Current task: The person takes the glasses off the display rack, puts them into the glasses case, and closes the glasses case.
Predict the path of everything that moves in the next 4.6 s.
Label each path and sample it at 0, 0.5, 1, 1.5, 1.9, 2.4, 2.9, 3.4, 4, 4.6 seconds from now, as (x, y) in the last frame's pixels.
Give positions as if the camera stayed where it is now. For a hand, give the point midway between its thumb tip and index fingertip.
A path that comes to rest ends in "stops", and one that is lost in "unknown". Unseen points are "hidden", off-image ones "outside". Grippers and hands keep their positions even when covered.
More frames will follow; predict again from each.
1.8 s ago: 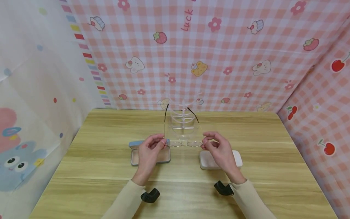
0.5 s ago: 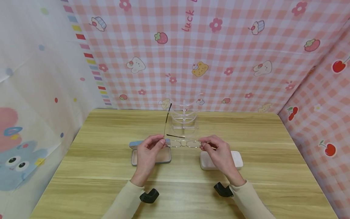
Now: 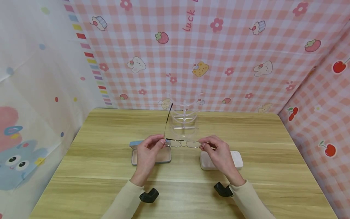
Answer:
thin metal-framed glasses: (184, 144) (184, 143) (184, 143) (184, 143) (184, 143) (184, 143) (184, 144) (182, 143) (179, 146) (170, 150)
left hand: (164, 137) (165, 138) (165, 139) (166, 140) (166, 142) (167, 142) (166, 143) (165, 144) (162, 145) (151, 149)
right hand: (199, 142) (199, 142) (200, 142) (200, 141) (200, 141) (199, 141) (198, 142) (198, 142) (194, 144) (187, 145)

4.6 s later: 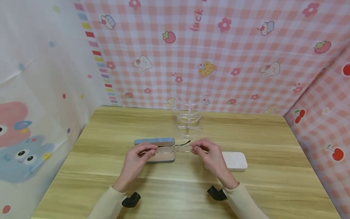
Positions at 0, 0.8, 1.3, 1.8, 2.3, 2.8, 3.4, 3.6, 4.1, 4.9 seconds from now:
thin metal-framed glasses: (174, 149) (166, 153) (160, 153) (156, 153) stops
left hand: (156, 148) (150, 153) (144, 151) (141, 150) (140, 149) (141, 149) (142, 149) (142, 150) (141, 149) (133, 144)
right hand: (191, 145) (183, 148) (176, 150) (172, 150) (170, 148) (170, 149) (170, 150) (170, 150) (169, 150) (176, 143)

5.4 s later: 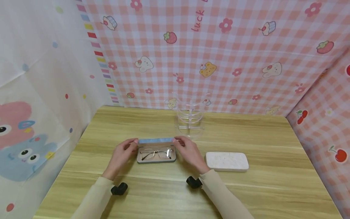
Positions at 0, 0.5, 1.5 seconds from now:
left hand: (138, 138) (140, 140) (141, 147)
right hand: (173, 137) (170, 138) (170, 147)

